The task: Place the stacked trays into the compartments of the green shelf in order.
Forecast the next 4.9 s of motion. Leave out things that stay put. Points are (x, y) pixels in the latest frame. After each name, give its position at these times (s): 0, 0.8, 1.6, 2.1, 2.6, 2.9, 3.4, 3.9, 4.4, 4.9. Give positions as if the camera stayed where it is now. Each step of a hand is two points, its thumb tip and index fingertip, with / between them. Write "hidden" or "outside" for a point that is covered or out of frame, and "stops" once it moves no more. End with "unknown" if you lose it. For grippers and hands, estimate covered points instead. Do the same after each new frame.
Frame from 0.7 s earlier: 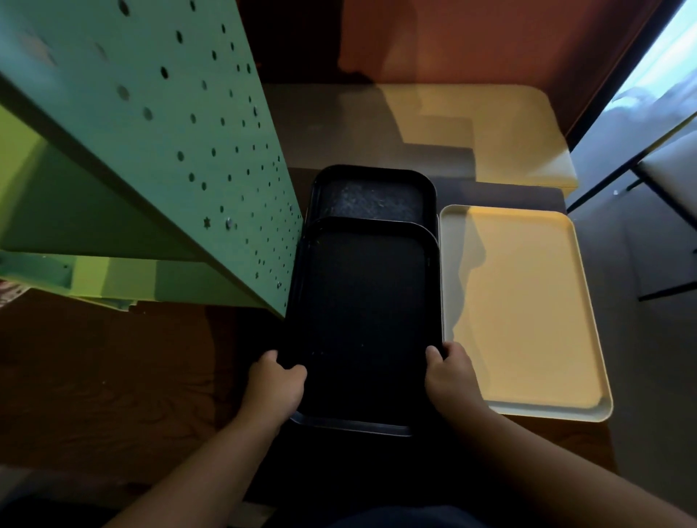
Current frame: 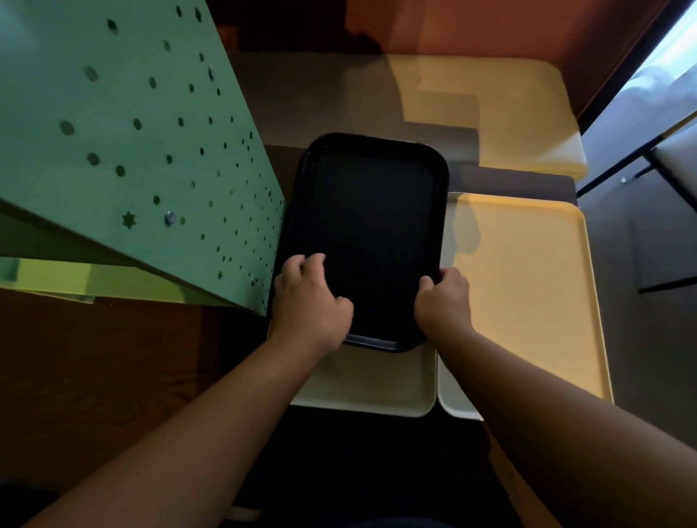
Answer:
black plastic tray: (365, 242) (364, 231) (446, 149) hidden hidden hidden outside outside outside outside
stack of black trays: hidden hidden (447, 189) hidden hidden hidden outside hidden hidden hidden
beige tray: (521, 299) (521, 299) (521, 299) (521, 299) (521, 299) (521, 299) (521, 299) (521, 299) (521, 299) (527, 312)
left hand: (340, 295)/(316, 250) (314, 335)/(328, 314) (435, 227)/(416, 176) unknown
right hand: (427, 272)/(430, 274) (434, 247)/(428, 257) (547, 242)/(546, 169) unknown

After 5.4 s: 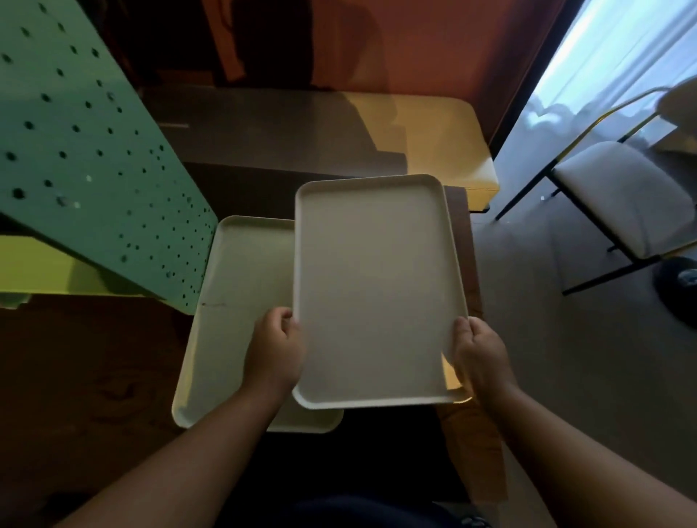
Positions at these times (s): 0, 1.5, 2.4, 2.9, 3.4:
beige tray: (379, 288) (164, 356) hidden hidden hidden
pale green tray: (248, 310) (248, 419) outside outside outside
left hand: (295, 318)/(296, 316) (159, 345)/(177, 337) unknown
right hand: (459, 318)/(449, 337) (348, 354)/(358, 345) unknown

